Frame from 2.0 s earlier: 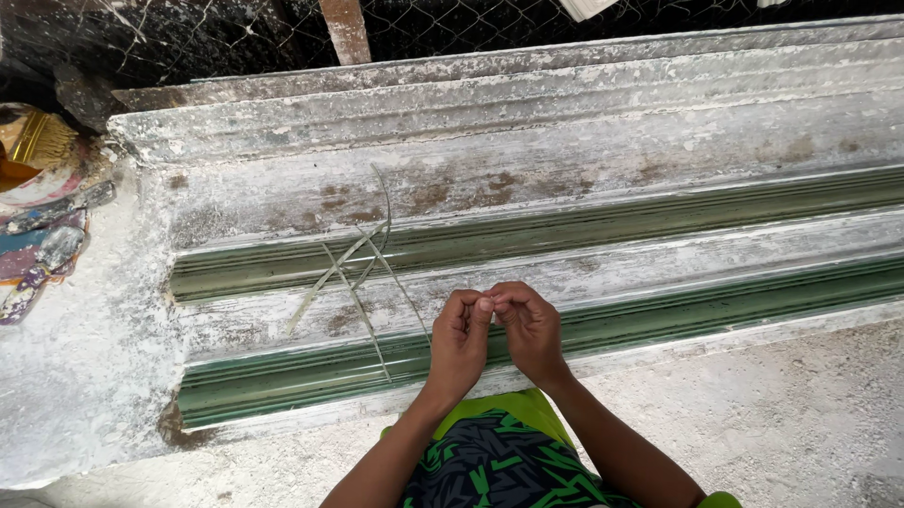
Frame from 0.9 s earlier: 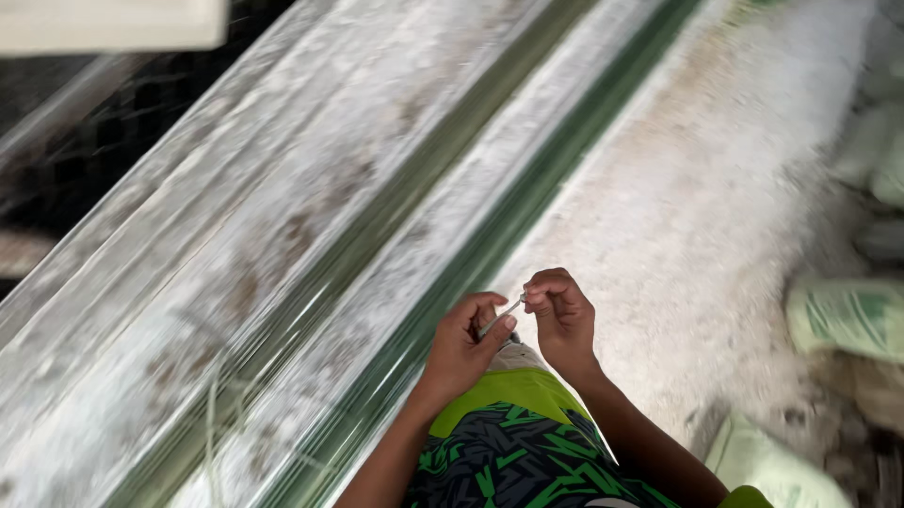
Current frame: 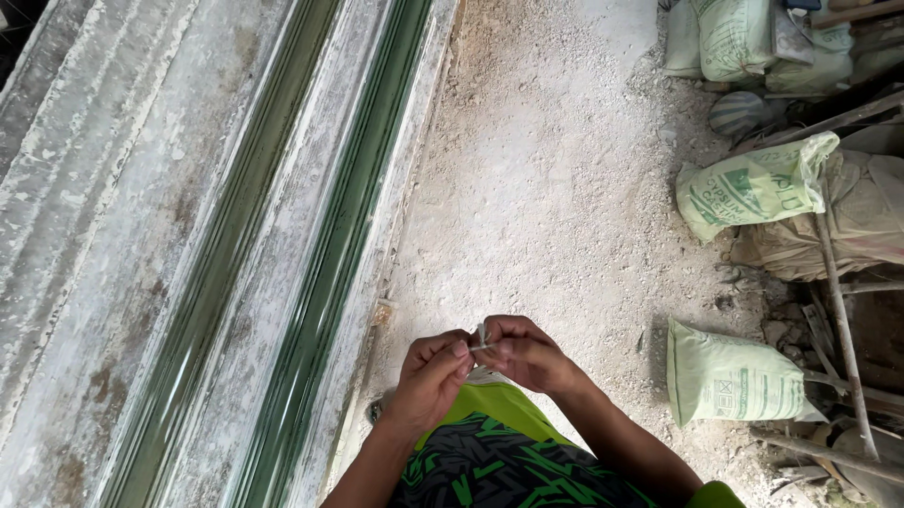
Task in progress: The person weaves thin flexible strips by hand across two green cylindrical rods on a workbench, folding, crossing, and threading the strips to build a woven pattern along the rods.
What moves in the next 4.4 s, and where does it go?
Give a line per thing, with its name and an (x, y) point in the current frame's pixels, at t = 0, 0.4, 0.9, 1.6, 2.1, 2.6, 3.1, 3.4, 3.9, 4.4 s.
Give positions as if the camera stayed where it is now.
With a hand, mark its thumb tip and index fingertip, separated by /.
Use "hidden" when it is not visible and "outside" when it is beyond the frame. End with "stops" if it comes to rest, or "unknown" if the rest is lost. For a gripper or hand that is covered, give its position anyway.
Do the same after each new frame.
thin pale green strip: (480, 343) (404, 362) (250, 486) outside outside outside outside (215, 506) outside outside
left hand: (462, 343)/(467, 361) (388, 361)/(400, 357) outside/(269, 497) outside outside outside outside outside outside outside
right hand: (500, 349)/(503, 355) (430, 367)/(419, 373) (273, 441)/(286, 440) outside/(199, 506) outside (222, 481)/(235, 473) outside (223, 458)/(237, 451) (206, 488)/(218, 480) outside

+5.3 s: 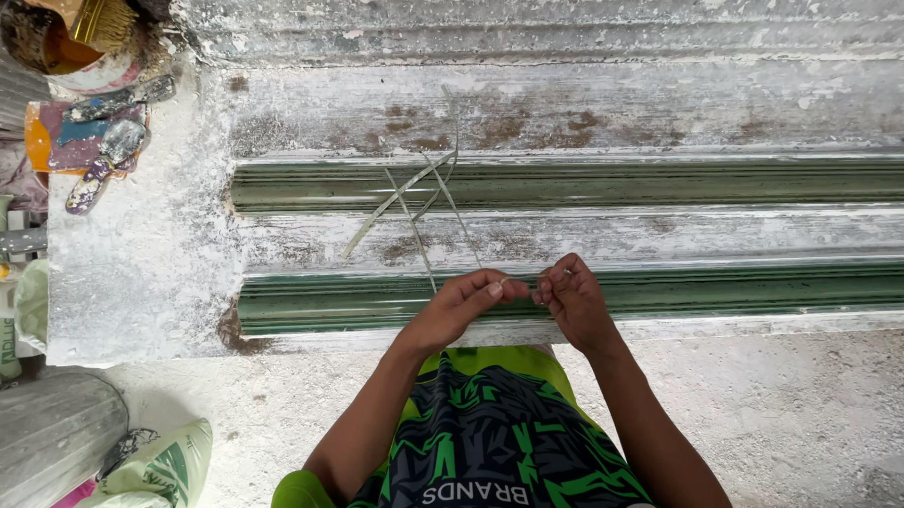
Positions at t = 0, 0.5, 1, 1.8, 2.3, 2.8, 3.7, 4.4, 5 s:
thin pale green strip: (520, 282) (506, 282) (505, 267) hidden hidden hidden hidden (519, 243) (519, 243)
thin pale green strip: (458, 216) (458, 216) (458, 216) (512, 248) (517, 261) (536, 240) (545, 277) (552, 243) (558, 219)
left hand: (503, 287)/(522, 292) (504, 264)/(497, 265) (501, 269)/(494, 257) (493, 285)/(508, 271) (510, 272)/(528, 286) (524, 260)/(533, 279) (513, 261)/(519, 224) (494, 248)/(495, 246) (518, 265)/(518, 262)
right hand: (557, 271)/(556, 277) (531, 295)/(535, 297) (534, 245)/(527, 254) (536, 245)/(522, 241) (544, 236)/(530, 254) (551, 236)/(529, 244) (536, 251)/(521, 267) (567, 245)/(550, 230) (531, 253)/(512, 248)

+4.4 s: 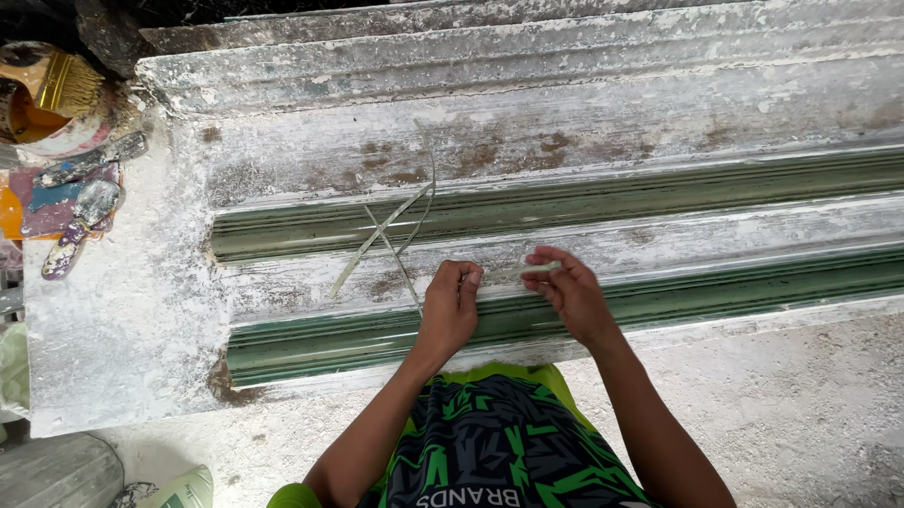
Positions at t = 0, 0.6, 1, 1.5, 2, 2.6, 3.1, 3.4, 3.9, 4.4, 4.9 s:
thin pale green strip: (531, 270) (534, 246) (534, 253) hidden hidden (538, 306) (533, 293) (525, 294) (525, 301) (527, 298) (521, 303)
left hand: (476, 274)/(477, 272) (501, 289)/(501, 287) (516, 306)/(514, 295) (534, 343)/(541, 343) (515, 310)/(525, 307) (525, 291)/(521, 289) (525, 298)/(530, 289) (515, 300)/(521, 296) (515, 299)/(524, 303) (523, 294)/(524, 298) (534, 300)/(535, 289)
right hand: (548, 263)/(530, 250) (513, 275)/(494, 270) (525, 278)/(511, 281) (525, 328)/(514, 330) (529, 301)/(532, 302) (537, 299)/(547, 292) (540, 294)/(540, 288) (533, 293)/(527, 287) (529, 304)/(526, 289) (532, 301)/(530, 293) (544, 293)/(539, 287)

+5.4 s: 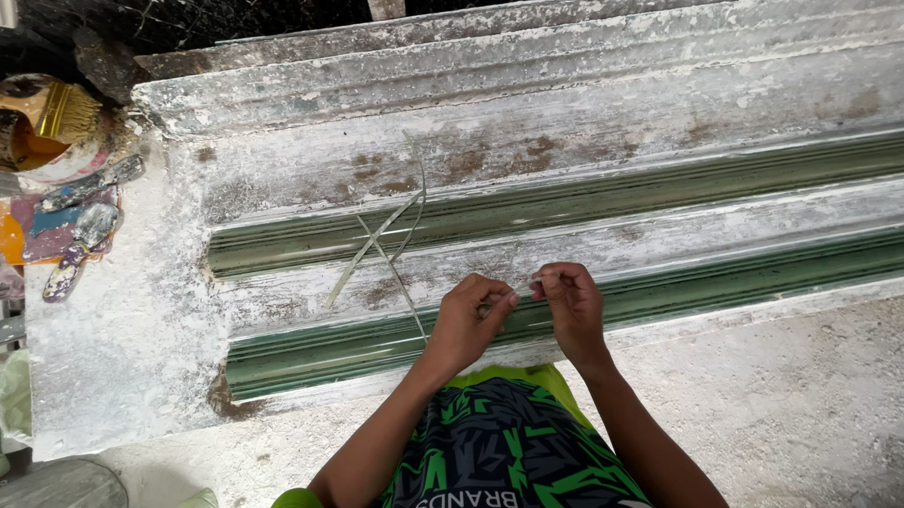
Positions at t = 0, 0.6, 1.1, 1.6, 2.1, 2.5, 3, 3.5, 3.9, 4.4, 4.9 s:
thin pale green strip: (520, 294) (526, 301) (526, 301) (522, 297) (536, 297) (504, 298) (565, 285) (509, 287) (550, 282) (556, 281) (529, 276)
left hand: (515, 297)/(512, 288) (522, 313)/(517, 319) (519, 307)/(500, 321) (513, 308)/(511, 318) (523, 315)/(546, 316) (485, 273)/(494, 265) (568, 318)/(576, 320) (496, 268)/(491, 265) (528, 275)/(521, 256) (550, 295)/(560, 310) (521, 259)/(512, 266)
right hand: (547, 278)/(542, 269) (549, 293)/(550, 308) (548, 298)/(549, 315) (550, 288)/(530, 299) (563, 274)/(549, 274) (534, 306)/(543, 309) (575, 263)/(575, 268) (546, 294)/(554, 293) (584, 272)/(584, 275) (569, 258)/(571, 261) (557, 278)/(561, 282)

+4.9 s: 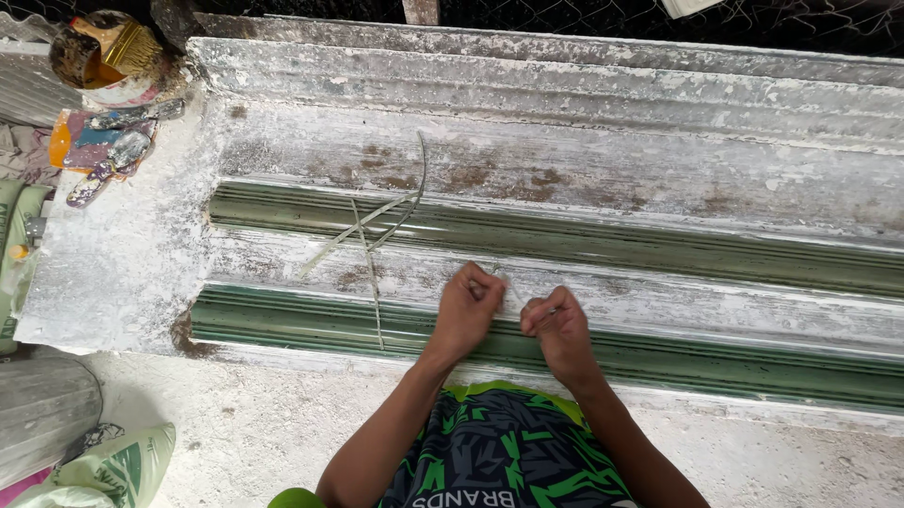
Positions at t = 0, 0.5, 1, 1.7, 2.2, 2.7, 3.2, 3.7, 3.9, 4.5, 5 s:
thin pale green strip: (508, 303) (517, 300) (501, 306) (481, 285) stops
thin pale green strip: (371, 271) (371, 271) (371, 271) (371, 271) (367, 256) (449, 267) (552, 281) (544, 313) (544, 321) (542, 310) (561, 343)
left hand: (506, 285)/(495, 289) (487, 297)/(499, 300) (492, 298)/(486, 297) (466, 301)/(469, 305) (407, 273)/(397, 262) (396, 273)/(395, 256) (512, 337)/(518, 329) (518, 308)/(531, 317) (521, 313)/(520, 331) (530, 318)/(518, 340) (507, 336)/(535, 319)
right hand: (535, 312)/(538, 317) (546, 294)/(547, 302) (521, 305)/(526, 309) (528, 290)/(524, 288) (551, 288)/(542, 282) (537, 288)/(524, 284) (562, 270)/(544, 269) (563, 273)/(548, 288) (559, 273)/(538, 279) (545, 280)/(524, 281) (532, 333)/(532, 346)

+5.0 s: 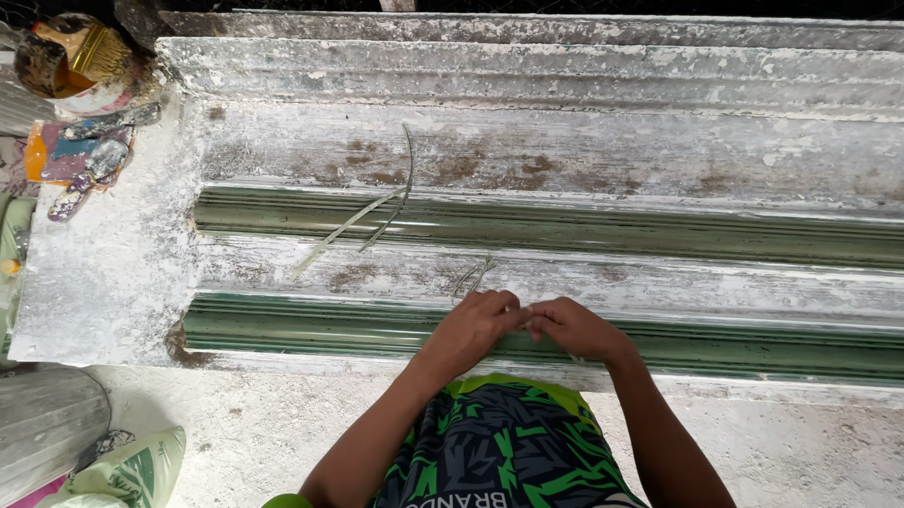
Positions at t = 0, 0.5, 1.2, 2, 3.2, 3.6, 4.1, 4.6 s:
thin pale green strip: (555, 339) (557, 275) (543, 255) (504, 303) (527, 297) (524, 294) (512, 289) (512, 290)
left hand: (503, 328)/(531, 310) (497, 283)/(500, 282) (519, 296)/(518, 292) (530, 350)/(540, 345) (516, 290)/(520, 291) (514, 291)/(523, 289) (506, 293)/(510, 288) (504, 289)/(513, 289)
right hand: (529, 322)/(530, 335) (559, 280)/(542, 267) (530, 279)/(514, 276) (529, 334)/(523, 341) (531, 294)/(538, 286) (532, 292)/(537, 289) (524, 286)/(521, 280) (522, 295)/(513, 282)

